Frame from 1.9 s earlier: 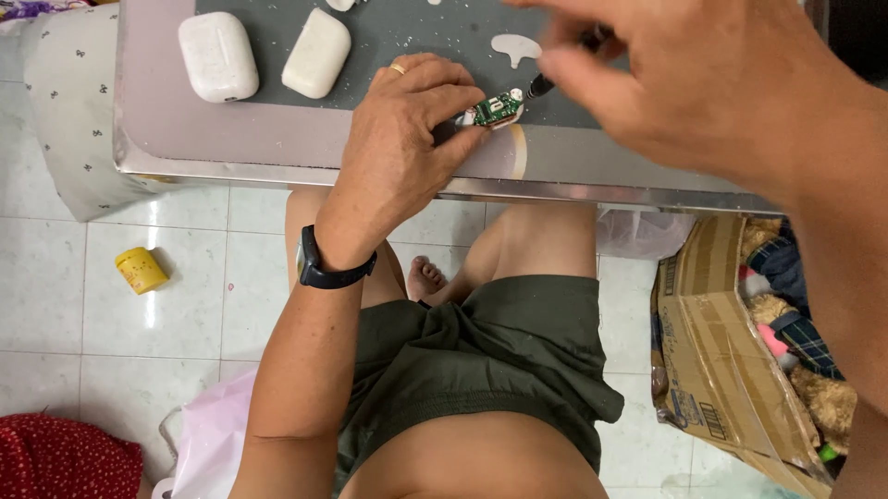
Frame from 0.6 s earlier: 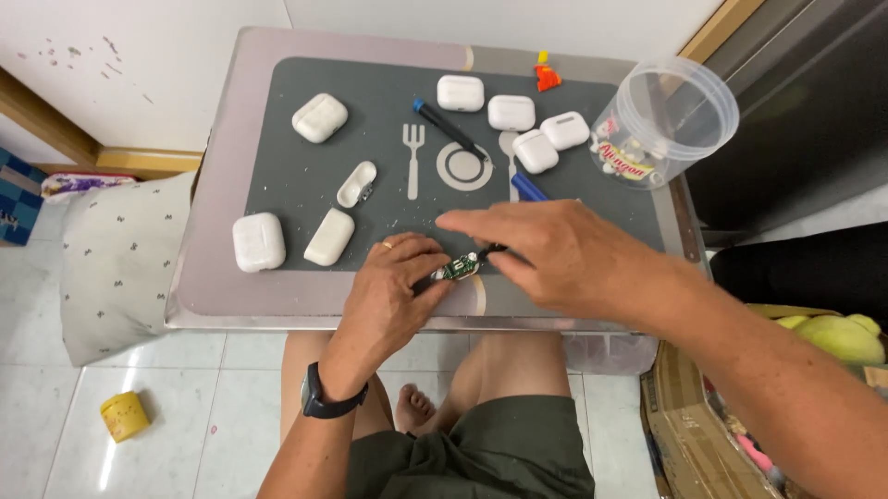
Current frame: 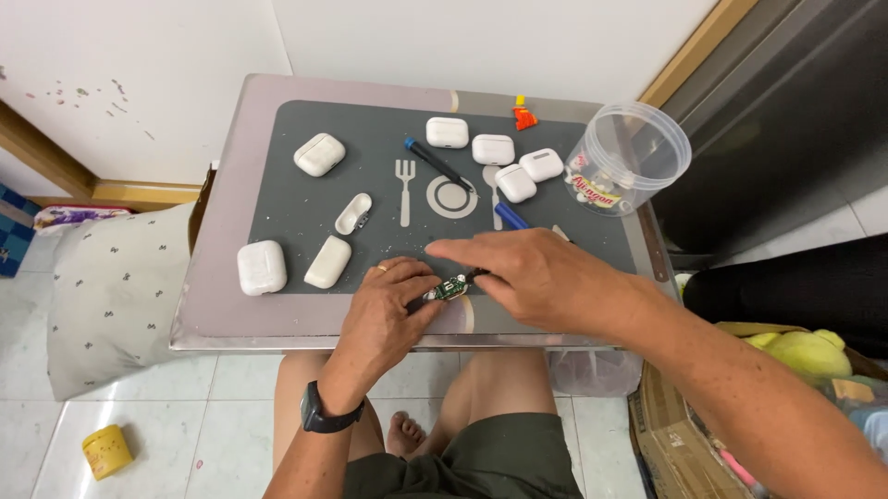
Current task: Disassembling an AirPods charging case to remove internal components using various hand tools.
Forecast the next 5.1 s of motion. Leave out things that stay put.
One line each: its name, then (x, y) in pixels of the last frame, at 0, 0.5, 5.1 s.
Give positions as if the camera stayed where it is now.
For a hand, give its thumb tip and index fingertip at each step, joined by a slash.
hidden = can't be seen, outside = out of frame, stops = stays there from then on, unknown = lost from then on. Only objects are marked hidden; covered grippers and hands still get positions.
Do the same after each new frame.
right hand: (472, 274)/(435, 248) (475, 275)/(434, 246) (520, 252)/(519, 266)

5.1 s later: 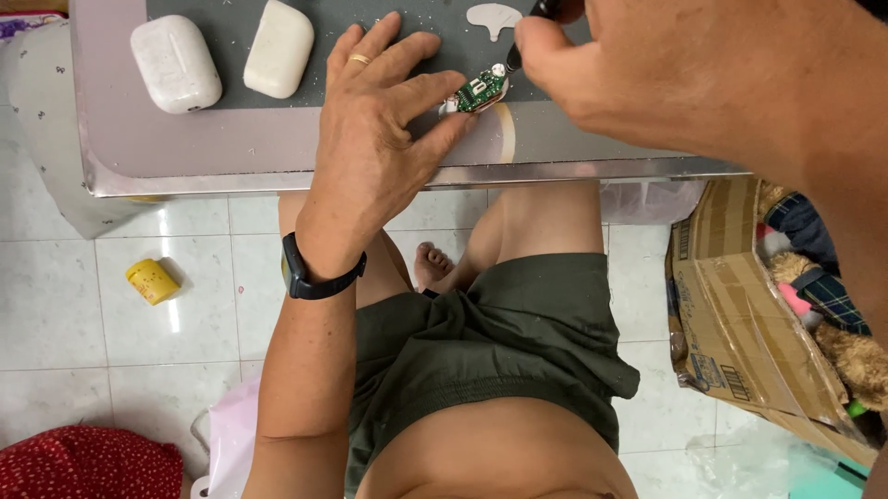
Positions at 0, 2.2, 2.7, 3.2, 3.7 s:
black precision screwdriver: (534, 21) (545, 30) outside (539, 4) (567, 15)
right hand: outside/(632, 17) (538, 25)/(553, 41) outside/(613, 4) (542, 29)/(532, 32) (518, 26)/outside

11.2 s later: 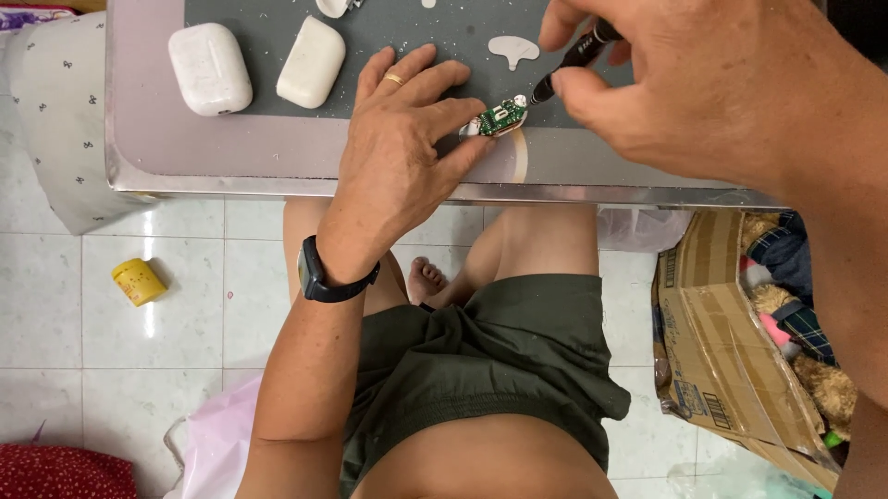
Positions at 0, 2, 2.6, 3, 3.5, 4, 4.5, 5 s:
black precision screwdriver: (577, 55) (588, 48) (593, 49) (587, 47) (591, 49) (594, 48) (594, 50) (608, 51)
right hand: (559, 64)/(588, 44) (556, 37)/(641, 41) (569, 39)/(630, 34) (574, 54)/(590, 45) (558, 52)/(629, 44) (574, 54)/(613, 37) (569, 59)/(564, 43) (590, 49)/(581, 43)

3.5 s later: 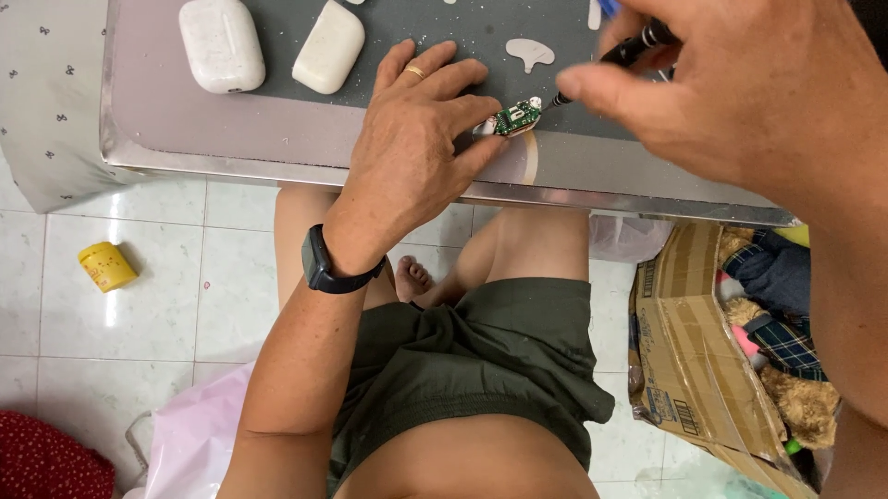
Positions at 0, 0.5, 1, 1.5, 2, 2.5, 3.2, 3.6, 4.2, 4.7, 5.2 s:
black precision screwdriver: (613, 60) (617, 59) (621, 60) (633, 62) (706, 39) (742, 69) (769, 75) (732, 82) (597, 90) (575, 83) (578, 81)
left hand: (498, 139)/(487, 129) (498, 140)/(488, 126) (500, 140)/(489, 126) (502, 140)/(489, 126) (508, 136)/(502, 73) (572, 99)/(577, 77) (541, 58)/(551, 78) (507, 143)/(491, 58) (490, 134)/(487, 107) stops
right hand: (580, 60)/(651, 58) (597, 63)/(637, 50) (595, 67)/(593, 51) (616, 59)/(608, 53) (687, 46)/(693, 39) (712, 69)/(789, 62) (735, 49)/(772, 61) (701, 67)/outside (566, 66)/outside (550, 60)/outside (553, 57)/outside

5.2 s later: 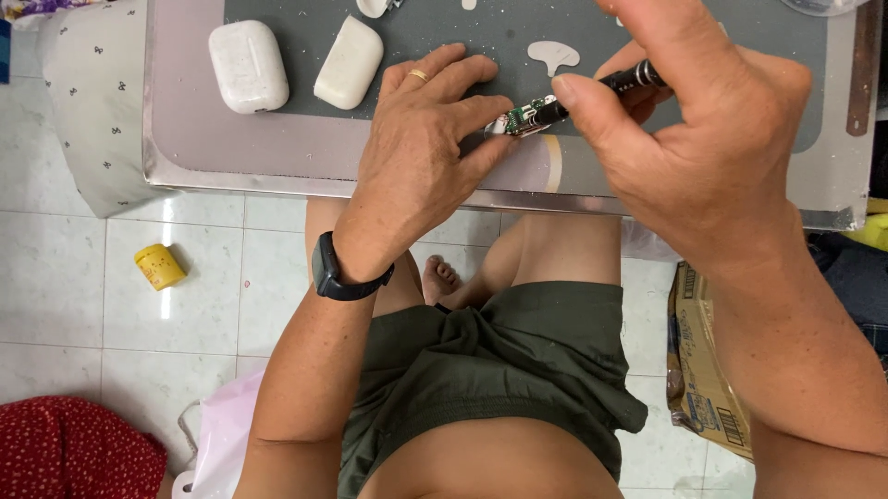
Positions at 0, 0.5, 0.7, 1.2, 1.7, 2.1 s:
black precision screwdriver: (599, 90) (553, 75) (550, 83) (558, 80) (558, 82) (567, 74)
left hand: (507, 138)/(504, 121) (512, 139)/(505, 129) (513, 137)/(503, 131) (508, 134)/(501, 133) (510, 133)/(501, 131) (531, 134)/(511, 115)
right hand: (573, 66)/outside (561, 54)/(503, 23) (556, 56)/(500, 38) (518, 75)/(537, 64) (549, 58)/(511, 36) (563, 43)/(505, 6)

